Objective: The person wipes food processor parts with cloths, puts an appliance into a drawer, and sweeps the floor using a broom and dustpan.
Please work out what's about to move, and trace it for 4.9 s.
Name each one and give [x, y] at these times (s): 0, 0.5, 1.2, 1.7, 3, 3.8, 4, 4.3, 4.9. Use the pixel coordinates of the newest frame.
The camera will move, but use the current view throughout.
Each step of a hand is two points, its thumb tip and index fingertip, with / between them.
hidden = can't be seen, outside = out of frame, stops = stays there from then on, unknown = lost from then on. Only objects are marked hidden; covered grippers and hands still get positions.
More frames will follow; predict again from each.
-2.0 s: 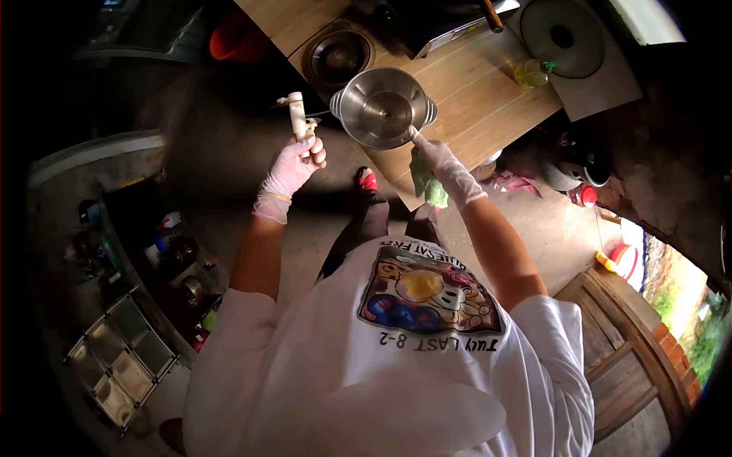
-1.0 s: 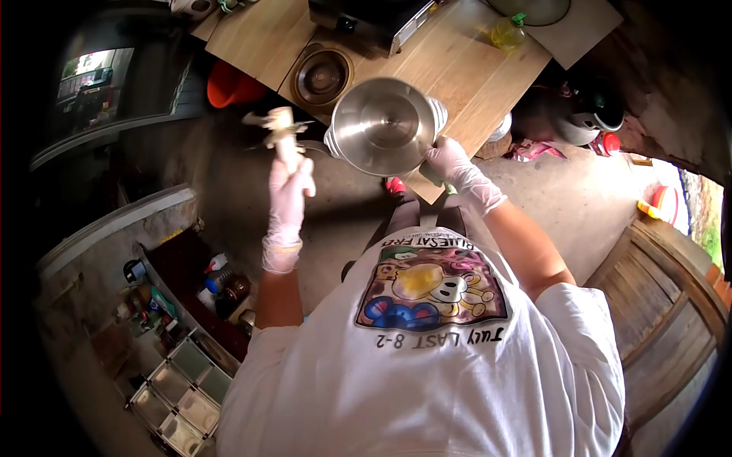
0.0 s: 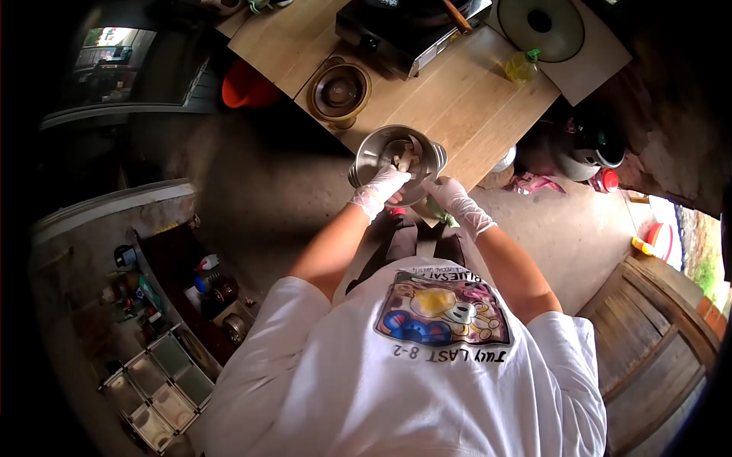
round translucent brown food processor lid: [339, 90] [339, 90] [335, 87] [316, 112] [515, 186] [528, 180] [532, 180] [502, 179] [395, 175]
green cloth: [440, 210] [469, 232] [503, 241] [495, 149] [588, 210] [551, 154] [549, 144] [510, 182] [550, 223]
left hand: [413, 174]/[406, 175] [331, 127]/[330, 127] [326, 103]/[327, 106] [340, 147]/[357, 152] [457, 182]/[454, 176] [472, 174]/[460, 163] [476, 173]/[465, 161] [455, 168]/[446, 156] [362, 175]/[354, 170]
right hand: [423, 181]/[435, 186] [463, 206]/[461, 214] [515, 222]/[510, 220] [535, 155]/[520, 112] [607, 206]/[606, 177] [544, 178]/[551, 152] [541, 176]/[544, 150] [521, 205]/[515, 192] [560, 205]/[554, 190]

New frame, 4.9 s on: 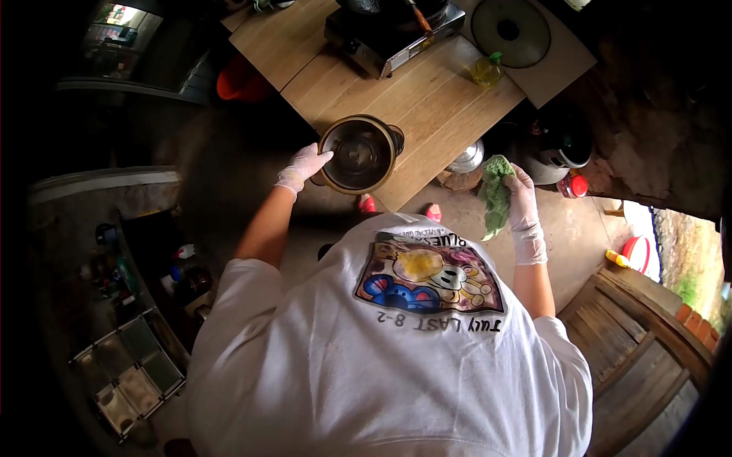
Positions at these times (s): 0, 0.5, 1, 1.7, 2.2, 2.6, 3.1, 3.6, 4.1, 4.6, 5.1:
stainless steel food processor bowl: [361, 155] [362, 153] [364, 153] [308, 195] [281, 218] [254, 234] [202, 257] [198, 265] [171, 269] [164, 261] [153, 244]
round translucent brown food processor lid: [357, 154] [358, 150] [359, 154] [294, 199] [265, 224] [231, 243] [183, 264] [177, 264] [151, 270] [144, 261] [134, 246]
green cloth: [495, 194] [515, 196] [627, 79] hidden hidden hidden hidden hidden hidden hidden hidden
left hand: [330, 155]/[323, 152] [332, 150]/[335, 148] [334, 160]/[333, 156] [285, 233]/[289, 220] [258, 248]/[268, 240] [231, 264]/[234, 262] [186, 279]/[192, 278] [178, 277]/[183, 276] [152, 276]/[155, 275] [142, 265]/[146, 265] [130, 250]/[135, 249]
right hand: [505, 177]/[498, 164] [529, 184]/[523, 167] [658, 73]/[654, 60] unknown

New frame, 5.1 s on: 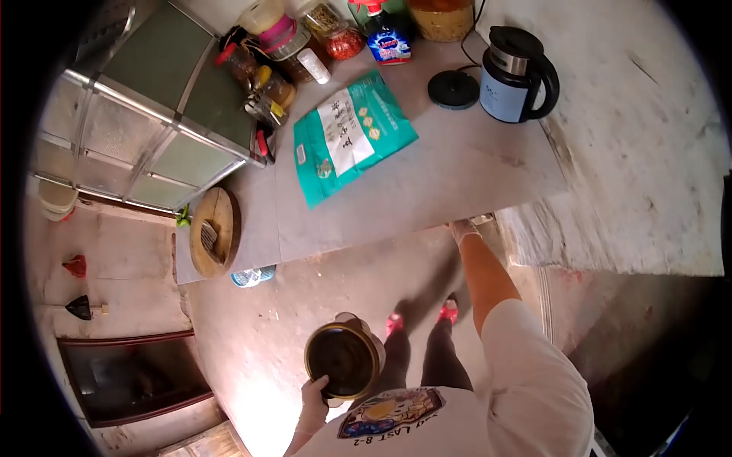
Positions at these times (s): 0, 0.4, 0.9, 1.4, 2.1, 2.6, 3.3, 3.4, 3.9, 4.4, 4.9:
stainless steel food processor bowl: [348, 358] [357, 343] [392, 308] [434, 308] [456, 259] [460, 264] [457, 266] [456, 266] [460, 277] [454, 243] [428, 216]
round translucent brown food processor lid: [342, 361] [354, 346] [387, 309] [426, 307] [446, 255] [451, 258] [451, 261] [450, 261] [454, 274] [449, 242] [426, 212]
wooden drawer with red-brown front: [441, 232] [448, 233] [457, 235] [467, 239] [488, 256] [492, 262] [487, 261] [488, 260] [484, 262] [462, 270] [457, 262]
left hand: [325, 378]/[330, 372] [334, 363]/[336, 360] [361, 321]/[364, 320] [399, 307]/[400, 304] [421, 259]/[424, 249] [427, 260]/[431, 244] [429, 250]/[431, 246] [428, 250]/[429, 245] [435, 263]/[436, 257] [434, 252]/[428, 237] [414, 208]/[407, 204]
right hand: [445, 196]/[444, 199] [445, 208]/[444, 211] [454, 250]/[451, 252] [463, 271]/[462, 268] [462, 294]/[461, 291] [463, 300]/[464, 298] [462, 301]/[458, 299] [463, 301]/[460, 299] [467, 314]/[465, 309] stops

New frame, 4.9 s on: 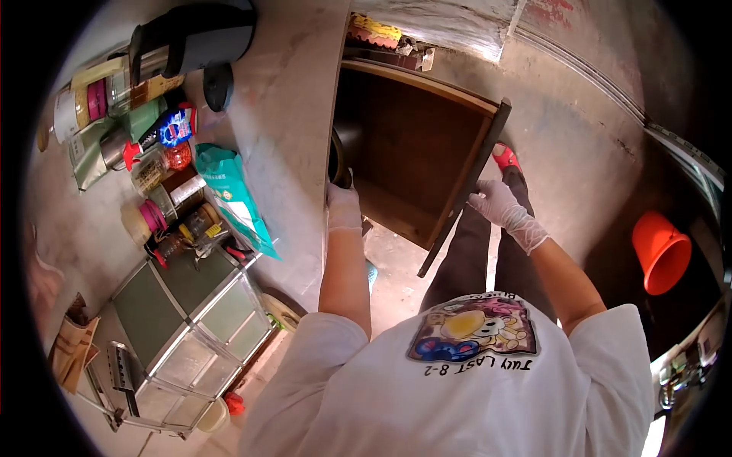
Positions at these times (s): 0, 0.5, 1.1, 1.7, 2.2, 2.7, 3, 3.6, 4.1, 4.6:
wooden drawer with red-brown front: [409, 154] [404, 154] [407, 155] [409, 151] [388, 132] [388, 132] hidden hidden hidden hidden
left hand: [319, 175]/[318, 173] [311, 178]/[313, 172] [362, 220]/[376, 217] [365, 247]/[373, 243] [608, 198]/[611, 206] unknown
right hand: [470, 198]/[470, 189] [473, 197]/[473, 188] [470, 197]/[472, 186] [472, 207]/[478, 202] [673, 196]/[669, 194] [704, 121]/[701, 121] unknown

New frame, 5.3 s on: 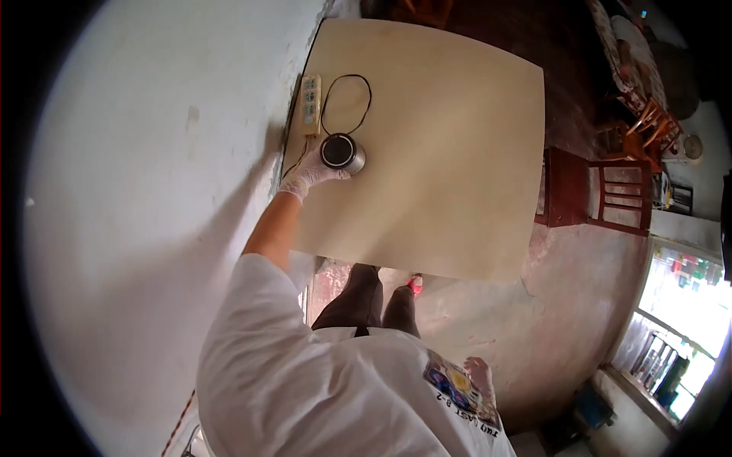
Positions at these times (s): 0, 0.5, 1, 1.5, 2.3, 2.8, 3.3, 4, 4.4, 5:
steel and black motor unit with cord: [342, 154] [362, 158] [387, 184] [429, 288] [331, 435] [268, 456] outside outside [212, 456] [190, 424]
left hand: [349, 176]/[338, 141] [381, 170]/[360, 151] [391, 190]/[383, 173] [407, 312]/[431, 271] outside/[318, 430] outside/[263, 450] outside outside outside/[203, 450] [191, 440]/[182, 423]
right hand: [471, 362]/[467, 359] [492, 366]/[489, 363] [486, 374]/[482, 371] [493, 339]/[500, 326] [387, 423]/[384, 417] outside/[317, 454] outside/[328, 450] [295, 440]/[294, 436] [247, 415]/[248, 410] [177, 412]/[172, 411]

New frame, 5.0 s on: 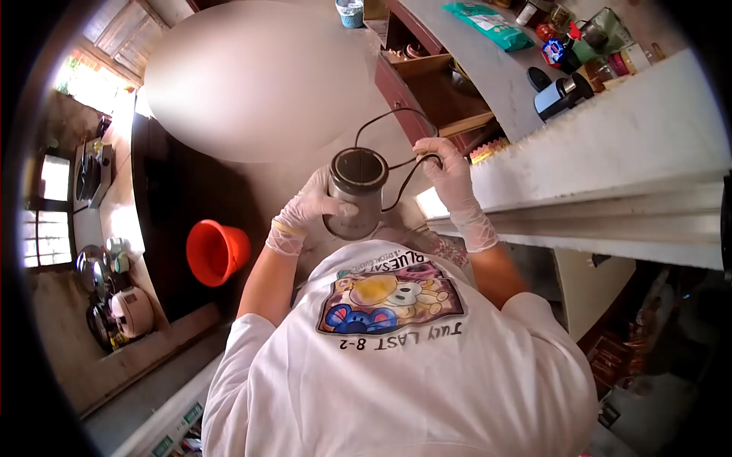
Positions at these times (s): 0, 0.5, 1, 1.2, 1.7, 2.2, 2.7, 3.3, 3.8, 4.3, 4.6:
steel and black motor unit with cord: [356, 192] [383, 68] [441, 65] [437, 76] [453, 95] [463, 94] [451, 94] [453, 113] hidden hidden hidden
left hand: [355, 211]/[367, 174] [387, 66]/[395, 53] [437, 67]/[442, 57] [430, 75]/[437, 64] [449, 92]/[459, 83] [457, 94]/[469, 87] [470, 83]/[468, 91] [474, 82]/[481, 91] [472, 87]/[481, 92] [467, 98]/[475, 99] [465, 95]/[472, 92]
right hand: [424, 162]/[420, 149] [420, 95]/[415, 95] [451, 83]/[455, 81] [441, 90]/[445, 90] [456, 112]/[461, 110] [463, 106]/[474, 99] [456, 108]/[462, 107] [443, 129]/[449, 130] [449, 93]/[447, 91] [439, 97]/[449, 96] [445, 102]/[451, 103]

